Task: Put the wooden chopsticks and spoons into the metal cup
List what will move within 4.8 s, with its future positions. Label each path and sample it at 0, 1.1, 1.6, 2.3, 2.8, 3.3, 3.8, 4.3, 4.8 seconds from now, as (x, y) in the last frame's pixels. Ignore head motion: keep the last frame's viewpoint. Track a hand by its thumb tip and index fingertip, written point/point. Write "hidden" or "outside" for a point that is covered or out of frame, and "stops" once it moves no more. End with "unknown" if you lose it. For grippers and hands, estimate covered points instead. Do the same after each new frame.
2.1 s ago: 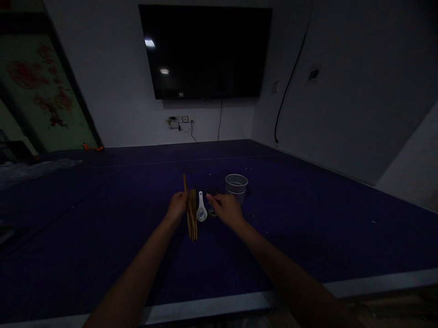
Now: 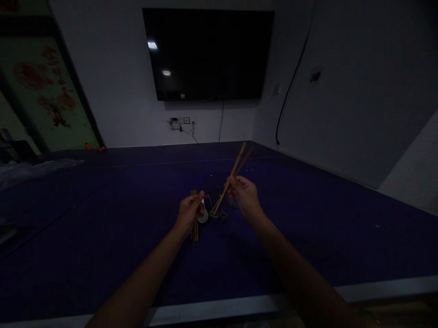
pair of wooden chopsticks: (231, 179) (255, 170) (254, 171) (254, 172) (252, 173) (252, 172) (251, 172) (247, 174) (244, 173)
left hand: (203, 191)/(208, 199) (190, 188)/(198, 200) stops
right hand: (229, 179)/(229, 185) (247, 177)/(248, 182) (246, 178)/(247, 181) (246, 178)/(246, 180) (245, 177)/(247, 179) (251, 171)/(249, 182) (250, 170)/(248, 181) (245, 174)/(246, 184) (245, 174)/(240, 179)

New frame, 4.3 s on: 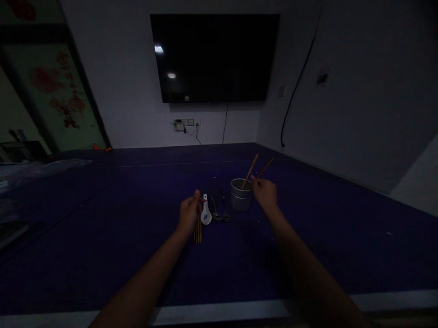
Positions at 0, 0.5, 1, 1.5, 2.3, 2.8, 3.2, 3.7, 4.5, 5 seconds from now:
left hand: (198, 190)/(205, 203) (197, 190)/(205, 203) (197, 190)/(205, 204) (194, 190)/(203, 202) (199, 205)/(197, 206) (199, 206)/(197, 205) (198, 206)/(198, 206) (196, 207)/(197, 206) (195, 207)/(199, 204) (200, 206)/(199, 207)
right hand: (251, 177)/(251, 187) (251, 176)/(245, 182) (250, 177)/(247, 183) (252, 177)/(248, 188) (260, 179)/(252, 188) (225, 196)/(221, 199) (211, 218)/(206, 215) (211, 218)/(204, 216) (211, 223)/(199, 227) (211, 224)/(199, 227)

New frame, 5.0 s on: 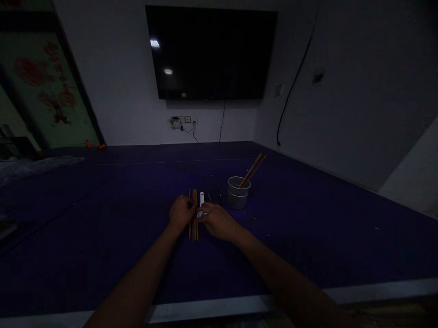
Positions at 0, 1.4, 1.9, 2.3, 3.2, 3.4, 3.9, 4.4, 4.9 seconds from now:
right hand: (204, 222)/(193, 225) (204, 223)/(195, 225) (203, 225)/(194, 225) (202, 225)/(193, 226) (203, 228)/(198, 229) (200, 230)/(196, 232) (197, 232)/(197, 234) stops

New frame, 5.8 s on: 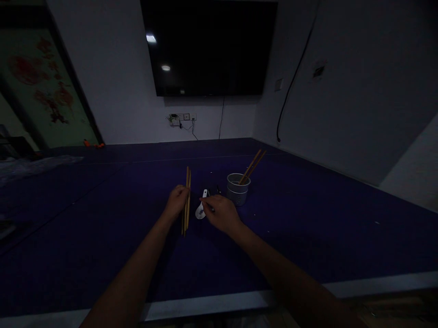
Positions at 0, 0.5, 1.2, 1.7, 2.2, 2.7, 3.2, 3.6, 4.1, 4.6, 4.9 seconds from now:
pair of wooden chopsticks: (188, 199) (211, 210) (225, 188) (276, 168) (265, 164) (254, 171) stops
left hand: (189, 188)/(189, 197) (216, 196)/(218, 206) (221, 201)/(223, 210) (208, 193)/(207, 206) (210, 202)/(206, 212) (210, 203)/(206, 212) (210, 203)/(206, 213) (211, 203)/(206, 213) (211, 204)/(206, 213) (189, 192)/(187, 200) (186, 199)/(181, 205)
right hand: (203, 205)/(198, 203) (210, 189)/(206, 199) (226, 178)/(220, 182) (276, 164)/(264, 166) (260, 165)/(257, 175) (247, 173)/(246, 180) (245, 173)/(250, 179) (244, 173)/(243, 181) (244, 171)/(242, 182) (260, 170)/(256, 167) (222, 188)/(217, 189)

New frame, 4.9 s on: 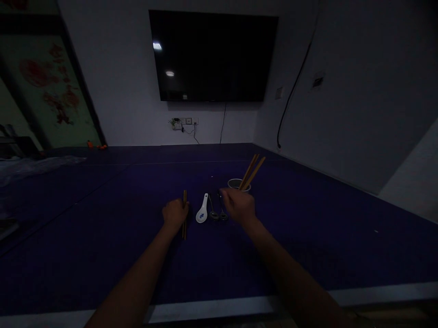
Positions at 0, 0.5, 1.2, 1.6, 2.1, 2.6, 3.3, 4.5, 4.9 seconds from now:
pair of wooden chopsticks: (184, 215) (185, 214) (184, 215) (183, 214) (183, 214) (185, 205) (210, 215) (221, 202) (220, 199)
left hand: (188, 203)/(182, 209) (189, 205)/(183, 209) (189, 206)/(184, 208) (186, 205)/(182, 208) (185, 206)/(181, 209) (186, 194)/(186, 204) (215, 201)/(215, 209) (221, 207)/(223, 219) (220, 205)/(221, 215)
right hand: (223, 193)/(219, 193) (205, 211)/(209, 215) (205, 211)/(210, 216) (205, 212)/(211, 216) (206, 213)/(211, 217) (206, 209)/(209, 214) (213, 194)/(210, 204) (222, 187)/(218, 196) (219, 190)/(215, 196)

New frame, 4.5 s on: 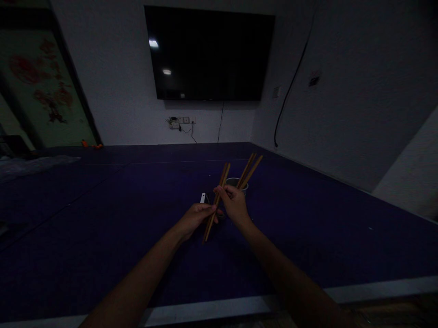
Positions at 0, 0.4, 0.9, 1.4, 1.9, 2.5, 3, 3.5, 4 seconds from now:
pair of wooden chopsticks: (217, 201) (216, 199) (260, 175) (260, 173) (253, 175) (253, 176) (251, 176) (249, 176) (247, 173)
left hand: (218, 206)/(220, 218) (217, 204)/(218, 215) (200, 192)/(204, 200) (193, 191)/(197, 200) stops
right hand: (218, 186)/(215, 195) (215, 189)/(212, 196) (257, 174)/(248, 177) (253, 174)/(251, 184) (241, 180)/(243, 190) (241, 180)/(246, 187) (240, 180)/(243, 186) (246, 183)/(242, 182) (245, 184)/(240, 180)

